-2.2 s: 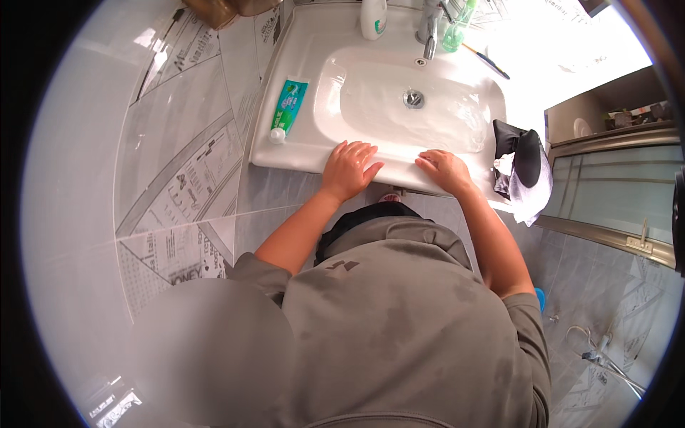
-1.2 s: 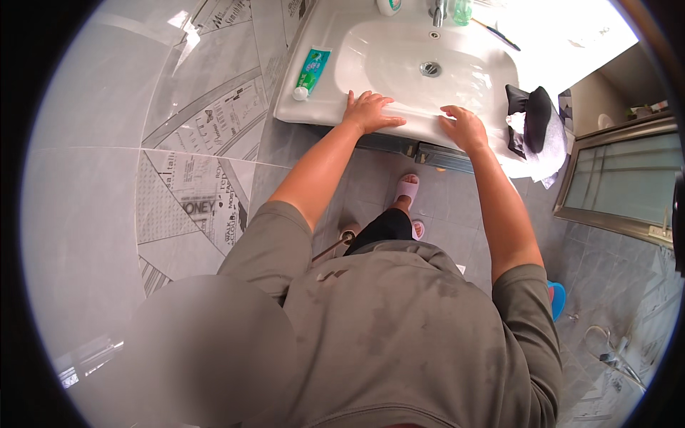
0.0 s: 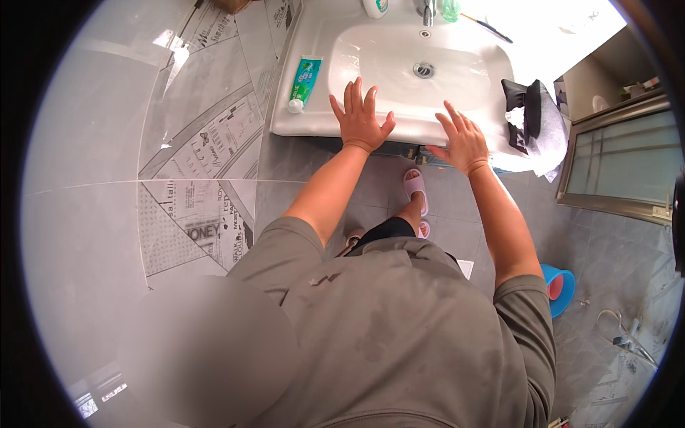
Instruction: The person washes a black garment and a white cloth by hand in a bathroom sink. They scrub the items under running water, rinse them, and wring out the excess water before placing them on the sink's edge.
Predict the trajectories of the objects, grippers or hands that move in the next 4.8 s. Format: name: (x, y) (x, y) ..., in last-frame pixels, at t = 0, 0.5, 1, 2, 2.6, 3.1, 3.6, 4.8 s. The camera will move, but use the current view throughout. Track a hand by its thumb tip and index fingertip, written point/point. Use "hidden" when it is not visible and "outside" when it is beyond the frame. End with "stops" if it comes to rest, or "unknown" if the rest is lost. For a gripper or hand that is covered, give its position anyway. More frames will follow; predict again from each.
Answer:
left hand: (391, 114)/(376, 88) (390, 115)/(377, 109) (391, 113)/(377, 115) (399, 116)/(382, 114) (386, 116)/(382, 116) (386, 115)/(382, 119) (384, 116)/(381, 117) (371, 111)/(370, 110)

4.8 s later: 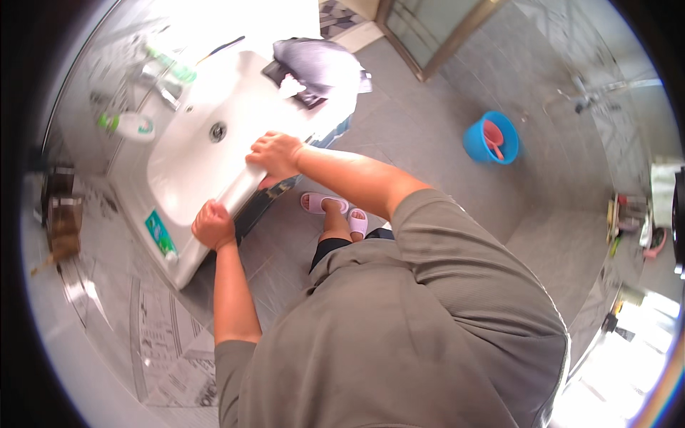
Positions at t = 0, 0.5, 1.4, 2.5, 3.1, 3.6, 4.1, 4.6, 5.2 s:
left hand: (212, 204)/(212, 203) (215, 204)/(214, 204) (217, 202)/(217, 204) (137, 123)/(168, 106) (123, 85)/(162, 59) (232, 144)/(206, 140) (295, 95)/(274, 81) (212, 173)/(192, 164) (266, 113)/(253, 95)
right hand: (262, 188)/(254, 161) (305, 342)/(297, 365) outside (300, 163)/(294, 159) (267, 113)/(264, 114) (277, 123)/(277, 122) (324, 130)/(324, 127) (318, 138)/(318, 134) (339, 151)/(340, 147)

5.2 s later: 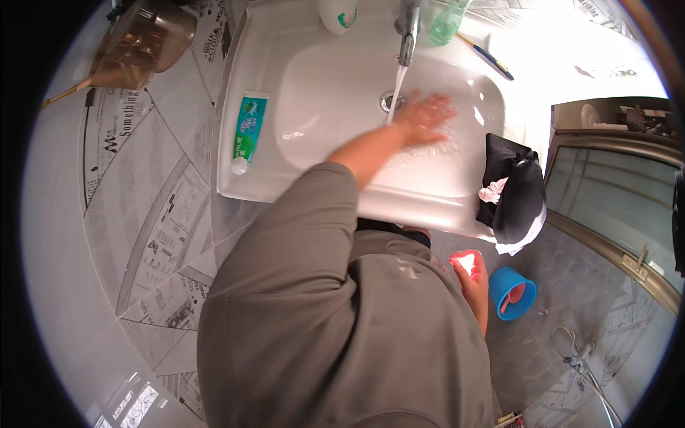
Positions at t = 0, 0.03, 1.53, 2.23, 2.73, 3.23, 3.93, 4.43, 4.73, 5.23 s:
left hand: (439, 133)/(448, 106) (427, 130)/(439, 106) (452, 179)/(462, 151) (399, 135)/(397, 106) (402, 129)/(398, 100) unknown
right hand: (454, 262)/(456, 255) (452, 261)/(455, 255) (468, 255)/(469, 252) (439, 250)/(443, 246) (439, 193)/(448, 184) (434, 192)/(443, 184) stops

